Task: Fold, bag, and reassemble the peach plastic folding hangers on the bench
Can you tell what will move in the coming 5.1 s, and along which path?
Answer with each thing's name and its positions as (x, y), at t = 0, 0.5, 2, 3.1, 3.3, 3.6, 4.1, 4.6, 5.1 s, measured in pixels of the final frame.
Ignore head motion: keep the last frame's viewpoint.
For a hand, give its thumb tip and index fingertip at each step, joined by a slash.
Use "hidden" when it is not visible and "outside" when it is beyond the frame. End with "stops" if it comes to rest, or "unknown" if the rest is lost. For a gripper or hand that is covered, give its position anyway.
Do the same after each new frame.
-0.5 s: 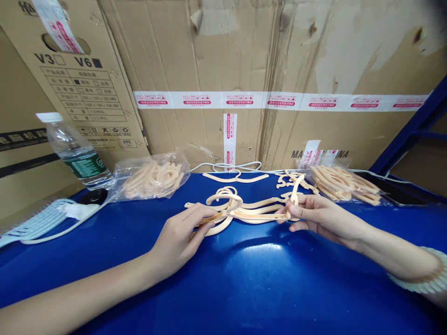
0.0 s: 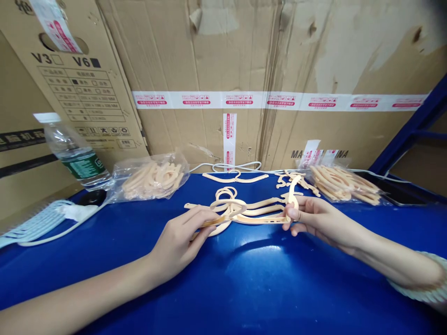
peach plastic folding hanger: (236, 217) (234, 206) (236, 210) stops
left hand: (210, 225)/(221, 222) (210, 222)/(220, 213) (202, 214)/(208, 216) (201, 219)/(198, 231) (202, 220)/(199, 232) (203, 221)/(199, 233) (202, 220)/(199, 232) (205, 207)/(206, 215) (219, 180)/(226, 180)
right hand: (285, 210)/(289, 216) (291, 200)/(290, 200) (298, 204)/(297, 203) (297, 194)/(295, 195) (297, 195)/(294, 196) (296, 196)/(294, 196) (296, 195)/(296, 196) (296, 188)/(294, 189) (295, 179)/(290, 182)

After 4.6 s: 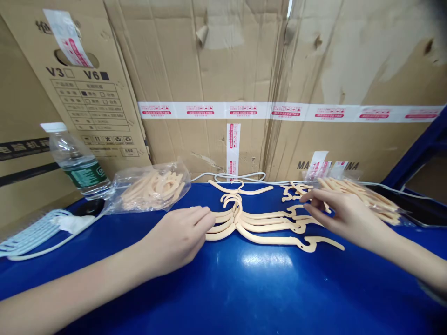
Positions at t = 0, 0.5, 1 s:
left hand: (205, 224)/(206, 233) (221, 192)/(229, 192) (229, 195)/(229, 190)
right hand: (306, 205)/(303, 206) (304, 194)/(298, 197) (284, 196)/(281, 201)

